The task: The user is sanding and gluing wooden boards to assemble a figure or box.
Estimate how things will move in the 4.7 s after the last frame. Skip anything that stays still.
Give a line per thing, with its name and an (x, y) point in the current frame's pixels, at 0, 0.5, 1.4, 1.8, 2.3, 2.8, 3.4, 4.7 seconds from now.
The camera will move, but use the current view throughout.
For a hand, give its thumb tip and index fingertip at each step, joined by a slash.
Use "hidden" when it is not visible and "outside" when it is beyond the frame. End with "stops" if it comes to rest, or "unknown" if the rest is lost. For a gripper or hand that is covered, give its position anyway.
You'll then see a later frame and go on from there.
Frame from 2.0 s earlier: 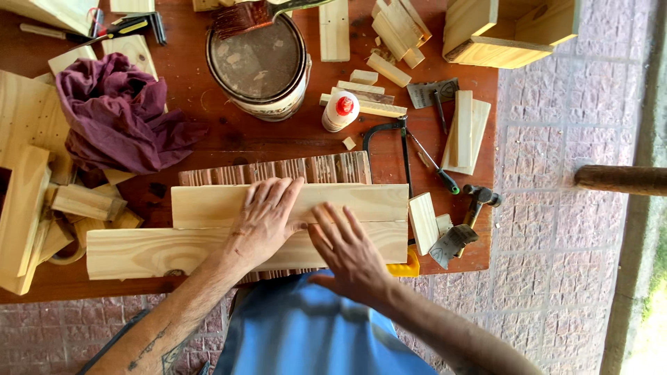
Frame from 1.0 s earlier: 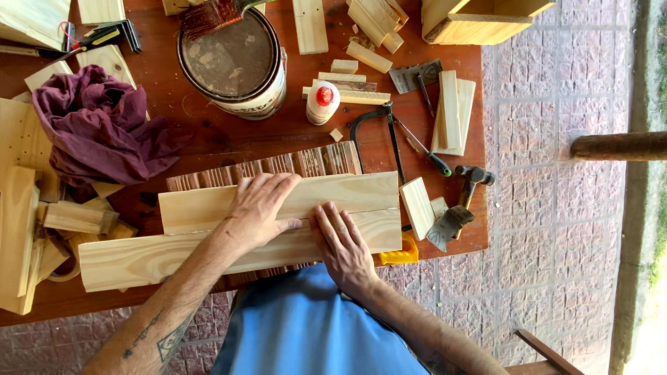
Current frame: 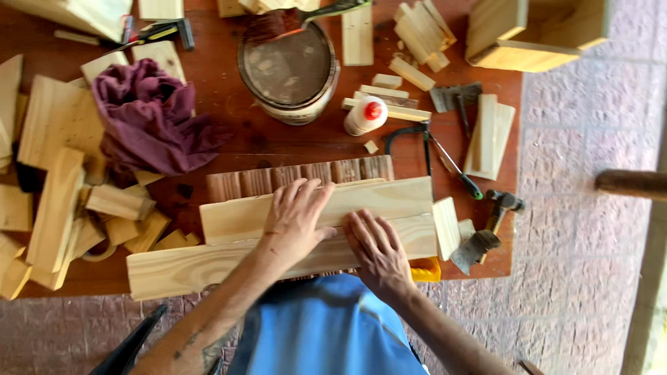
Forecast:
white glue bottle with red nozzle: (366, 116) (366, 116) (366, 116) (366, 116) (414, 101) (360, 171) (564, 176) (282, 236)
left hand: (332, 233)/(333, 184) (333, 234)/(323, 186) (291, 238)/(301, 211) (307, 245)/(304, 216) (308, 243)/(305, 216) (304, 243)/(303, 215) (216, 276)/(216, 264) (265, 246)/(252, 220)
right hand: (359, 254)/(342, 226) (344, 274)/(340, 223) (355, 271)/(336, 227) (361, 167)/(380, 135) (408, 118)/(429, 74) (395, 244)/(373, 161) outside/(652, 151) (323, 233)/(246, 231)

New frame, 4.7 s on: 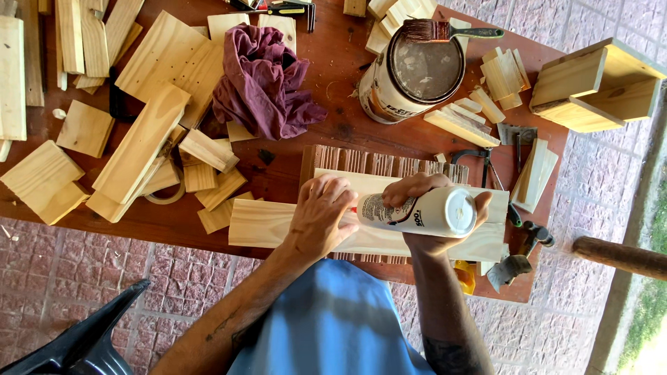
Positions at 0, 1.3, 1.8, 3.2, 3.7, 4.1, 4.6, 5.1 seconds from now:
white glue bottle with red nozzle: (417, 211) (410, 216) (415, 215) (421, 210) (418, 214) (434, 218) (446, 221) (437, 219)
right hand: (492, 208)/(421, 194) (481, 194)/(410, 203) (482, 193)/(418, 205) (487, 187)/(430, 198) (479, 191)/(422, 204) (494, 194)/(436, 208) (506, 198)/(446, 212) (491, 192)/(437, 209)

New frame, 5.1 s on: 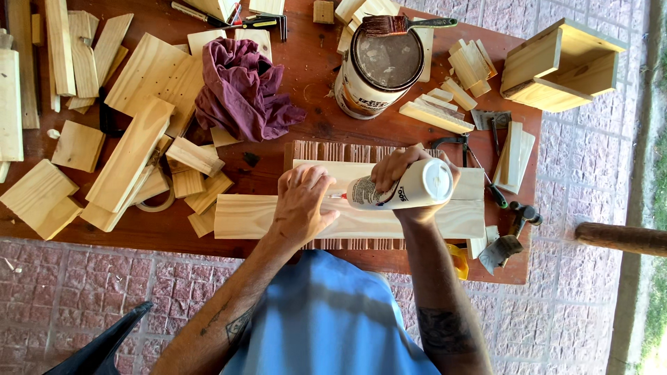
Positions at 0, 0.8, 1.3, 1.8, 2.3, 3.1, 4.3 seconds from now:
white glue bottle with red nozzle: (401, 186) (426, 191) (436, 192) (468, 194) (465, 191) (472, 191) (488, 187)
left hand: (333, 213)/(333, 183) (333, 215)/(332, 184) (340, 214)/(332, 185) (343, 214)/(332, 185) stops
right hand: (448, 156)/(401, 179) (476, 163)/(427, 184) (488, 165)/(438, 185) (521, 169)/(470, 188) (513, 164)/(464, 184) (519, 162)/(469, 185) (537, 158)/(488, 181)

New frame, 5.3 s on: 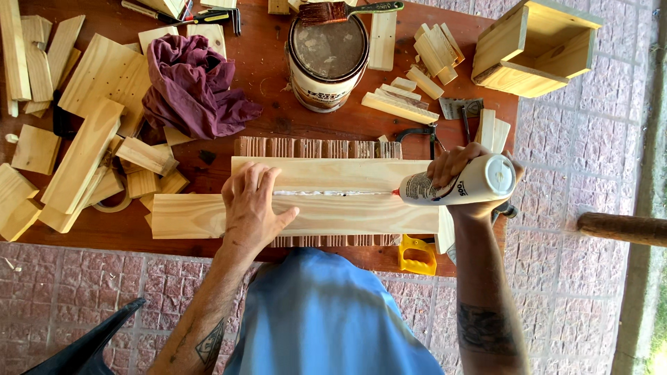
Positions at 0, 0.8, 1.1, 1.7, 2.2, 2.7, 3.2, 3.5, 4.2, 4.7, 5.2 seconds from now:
white glue bottle with red nozzle: (457, 181) (474, 180) (470, 184) (464, 179) (477, 178) (500, 178) (519, 178) (526, 170) (520, 169) (498, 169) (432, 111)
left hand: (293, 213)/(278, 174) (295, 213)/(278, 175) (347, 225)/(336, 178) (381, 243)/(381, 171) (380, 242)/(380, 170) (382, 242)/(380, 168) (382, 242)/(381, 168) (380, 241)/(380, 168) (381, 242)/(380, 168) (381, 244)/(380, 168) (371, 239)/(371, 199)
right hand: (510, 156)/(458, 175) (527, 154)/(475, 173) (521, 155)/(469, 174) (513, 149)/(464, 171) (528, 149)/(478, 170) (559, 152)/(501, 168) (579, 149)/(522, 165) (580, 156)/(542, 153) (577, 153)/(533, 149) (508, 145)/(499, 145) (411, 125)/(396, 97)

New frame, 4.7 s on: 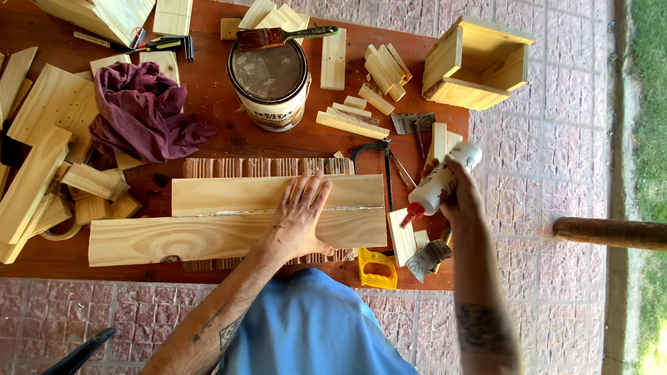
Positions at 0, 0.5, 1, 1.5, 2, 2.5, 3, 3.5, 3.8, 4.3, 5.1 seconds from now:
white glue bottle with red nozzle: (443, 180) (379, 126) (346, 121) (337, 126) stops
left hand: (333, 259)/(328, 184) (316, 255)/(311, 215) (211, 264)/(206, 242) (198, 221)/(201, 198) (167, 205)/(175, 181) (157, 205)/(165, 184) (169, 209)/(179, 191) (179, 211)/(188, 193) (183, 212)/(192, 194) (191, 214)/(202, 196) (219, 215)/(230, 197)
right hand: (447, 157)/(444, 157) (363, 140)/(346, 115) (329, 135)/(333, 128) (289, 177)/(289, 174) (213, 265)/(216, 234) (196, 264)/(201, 229) (219, 256)/(238, 222) (226, 255)/(245, 218) (249, 250)/(271, 218) (259, 248)/(280, 217) (282, 249)/(302, 217)

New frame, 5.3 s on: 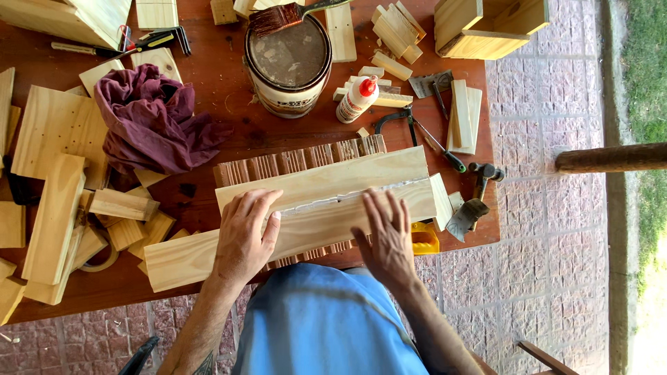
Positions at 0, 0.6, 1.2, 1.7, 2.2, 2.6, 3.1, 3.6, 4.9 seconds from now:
left hand: (274, 214)/(281, 193) (292, 209)/(299, 190) (321, 212)/(328, 194) (350, 225)/(354, 202) (355, 242)/(357, 202) (352, 245)/(359, 201) (351, 244)/(358, 201) (352, 244)/(358, 202) (346, 243)/(353, 213)
right hand: (350, 228)/(363, 195) (377, 225)/(389, 191) (384, 223)/(393, 190) (398, 214)/(410, 185) (390, 218)/(402, 186) (365, 229)/(372, 193) (392, 212)/(405, 183) (415, 205)/(429, 180) (355, 235)/(356, 198)

